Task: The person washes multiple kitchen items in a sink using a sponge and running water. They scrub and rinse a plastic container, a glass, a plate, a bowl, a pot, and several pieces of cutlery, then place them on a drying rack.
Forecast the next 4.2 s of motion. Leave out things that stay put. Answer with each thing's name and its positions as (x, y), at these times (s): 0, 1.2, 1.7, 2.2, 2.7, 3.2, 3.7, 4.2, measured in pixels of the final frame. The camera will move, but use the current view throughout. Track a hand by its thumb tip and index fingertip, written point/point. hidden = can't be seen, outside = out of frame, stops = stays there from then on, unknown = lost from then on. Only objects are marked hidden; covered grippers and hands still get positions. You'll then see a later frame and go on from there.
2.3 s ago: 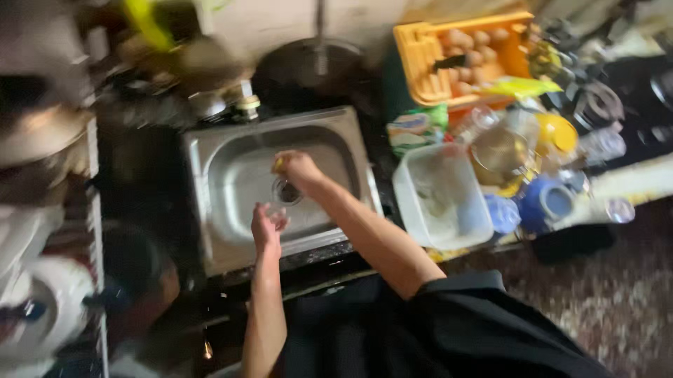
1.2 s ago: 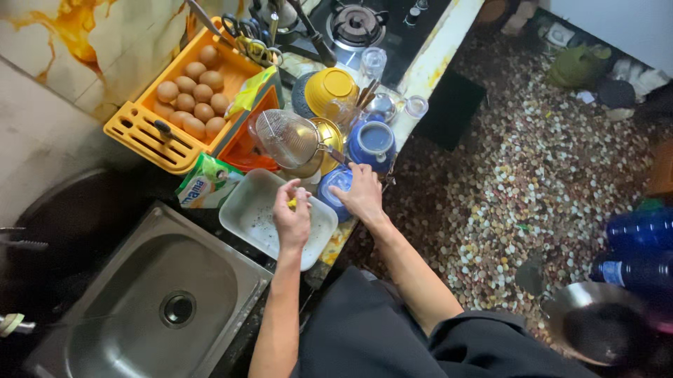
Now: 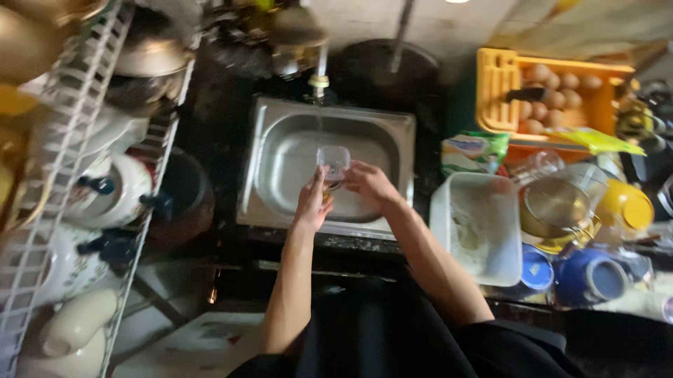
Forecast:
small yellow sponge: (326, 195) (319, 202) (319, 202) (319, 212) (301, 216) (318, 209) (317, 200) (323, 196)
small clear plastic container: (333, 164) (330, 114) (331, 121) (307, 113) (292, 135) (335, 122) stops
left hand: (317, 168)/(327, 168) (307, 187)/(319, 185) (310, 187)/(320, 186) (306, 196)/(316, 194) (288, 204)/(297, 200) (308, 194)/(316, 194) (307, 185)/(317, 184) (312, 184)/(322, 183)
right hand: (347, 166)/(343, 162) (341, 120)/(337, 116) (344, 125)/(339, 122) (316, 114)/(320, 119) (297, 142)/(308, 115) (349, 126)/(343, 126) (341, 126)/(339, 124) (332, 116)/(339, 124)

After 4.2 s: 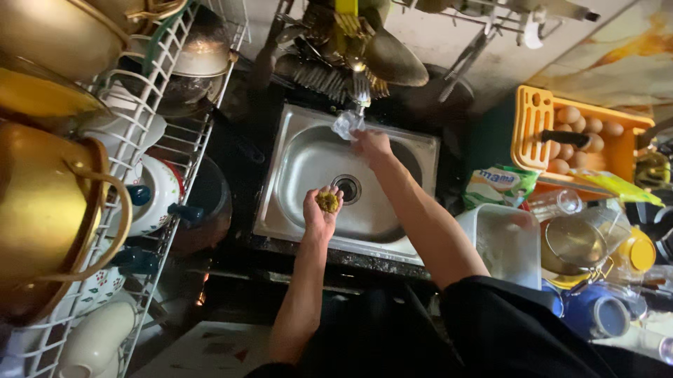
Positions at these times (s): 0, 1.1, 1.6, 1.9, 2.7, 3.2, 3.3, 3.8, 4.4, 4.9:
small yellow sponge: (328, 201) (312, 155) hidden hidden hidden hidden hidden hidden hidden (344, 194)
small clear plastic container: (348, 125) (356, 143) (372, 174) (373, 175) (343, 155) (350, 142) (351, 140) (369, 168) (365, 192) (354, 198)
left hand: (317, 187)/(328, 187) (308, 136)/(312, 140) (321, 136)/(321, 134) (308, 129)/(304, 125) (308, 132)/(309, 132) (310, 132)/(307, 135) (300, 128)/(299, 126) (301, 136)/(298, 139) (309, 121)/(309, 126) (335, 186)/(339, 188)
right hand: (344, 121)/(349, 129) (366, 150)/(362, 152) (383, 181)/(379, 178) (382, 181)/(380, 180) (344, 156)/(352, 159) (337, 141)/(349, 140) (338, 137)/(353, 134) (361, 174)/(375, 173) (363, 198)/(372, 192) (353, 209)/(364, 196)

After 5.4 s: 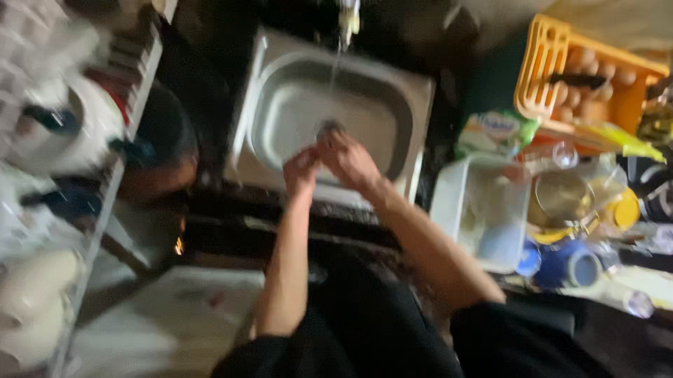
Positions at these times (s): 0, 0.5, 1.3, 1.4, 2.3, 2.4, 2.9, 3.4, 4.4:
small yellow sponge: (341, 149) (351, 157) (298, 182) (296, 182) (279, 181) (261, 159) (260, 153) (305, 79) (314, 79)
small clear plastic container: (338, 150) (334, 154) (249, 165) (249, 163) (252, 176) (254, 176) (262, 183) (263, 189) (262, 190)
left hand: (322, 151)/(320, 146) (335, 161)/(329, 147) (245, 171)/(240, 159) (244, 172)/(240, 162) (245, 184)/(243, 170) (248, 186)/(245, 171) (254, 193)/(253, 179) (259, 197)/(255, 183) (257, 198)/(254, 184)
right hand: (326, 156)/(319, 145) (357, 150)/(357, 145) (300, 186)/(298, 183) (316, 190)/(313, 187) (280, 178)/(281, 178) (257, 160)/(256, 157) (256, 144)/(254, 148) (292, 73)/(288, 74) (301, 63)/(300, 63)

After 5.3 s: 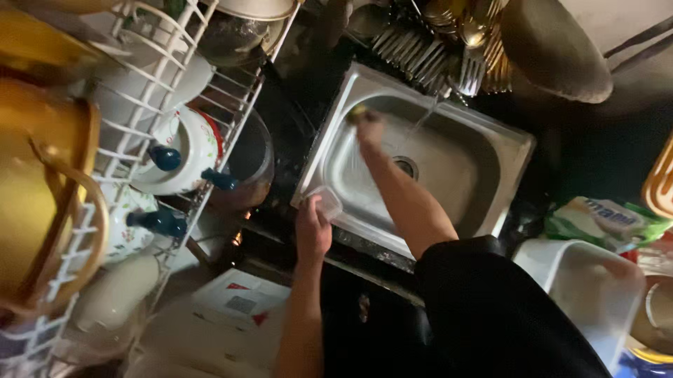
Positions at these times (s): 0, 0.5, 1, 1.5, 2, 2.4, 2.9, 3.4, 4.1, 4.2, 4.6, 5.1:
small yellow sponge: (359, 111) (357, 109) (402, 226) hidden hidden hidden hidden (487, 130) (475, 160) (459, 150) (387, 105) (409, 124)
small clear plastic container: (325, 202) (326, 203) (322, 198) (326, 202) (327, 200) (341, 196) (375, 178) (362, 187) (359, 190) stops
left hand: (318, 210)/(319, 196) (322, 213)/(321, 199) (316, 205)/(317, 193) (319, 210)/(320, 197) (317, 206)/(321, 195) (337, 203)/(334, 189) (372, 187)/(362, 174) (360, 199)/(351, 184) stops
right hand: (358, 103)/(355, 103) (357, 102)/(355, 104) (402, 221)/(403, 224) (459, 195)/(462, 195) (441, 221)/(442, 222) (453, 196)/(456, 193) (466, 166)/(468, 159) (471, 152)/(471, 143) (462, 163)/(466, 157) (461, 159)/(466, 156) (397, 91)/(391, 92) (415, 114)/(404, 109)

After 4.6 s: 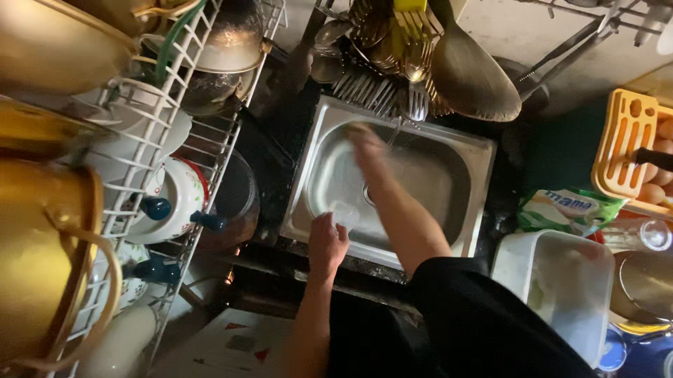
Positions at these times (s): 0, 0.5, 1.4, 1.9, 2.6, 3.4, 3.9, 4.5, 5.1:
small yellow sponge: (355, 129) (378, 144) (420, 169) (443, 183) (543, 257) stops
small clear plastic container: (343, 217) (341, 215) (363, 184) (401, 182) (431, 180) (428, 166) (535, 286) outside outside
left hand: (339, 223)/(330, 212) (339, 221)/(331, 210) (358, 186)/(352, 180) (394, 183)/(391, 179) (416, 181)/(414, 176) (403, 165)/(409, 162) (489, 230)/(497, 226) (559, 326)/(569, 318) (562, 339)/(576, 328)
right hand: (362, 115)/(357, 116) (382, 134)/(371, 131) (402, 113)/(404, 128) (448, 168)/(446, 165) (429, 186)/(430, 183) (426, 168)/(427, 165) (490, 276)/(511, 262) (556, 346)/(594, 361) (558, 354)/(593, 361)

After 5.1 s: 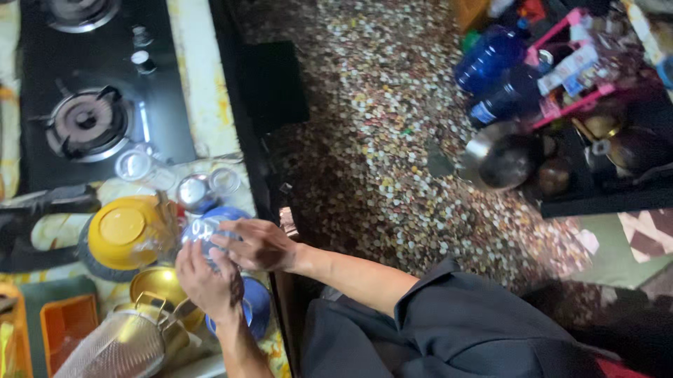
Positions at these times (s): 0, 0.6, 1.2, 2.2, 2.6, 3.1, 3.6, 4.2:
small clear plastic container: (205, 235) (216, 233) (163, 179) stops
tall clear drinking glass: (223, 184) (229, 182) (234, 154) outside outside outside outside outside
left hand: (216, 249)/(201, 240) (222, 235)/(203, 234) (212, 223)/(192, 223) outside outside outside outside outside
right hand: (231, 246)/(216, 232) (222, 199)/(230, 160) (231, 170)/(257, 141) outside outside outside outside outside

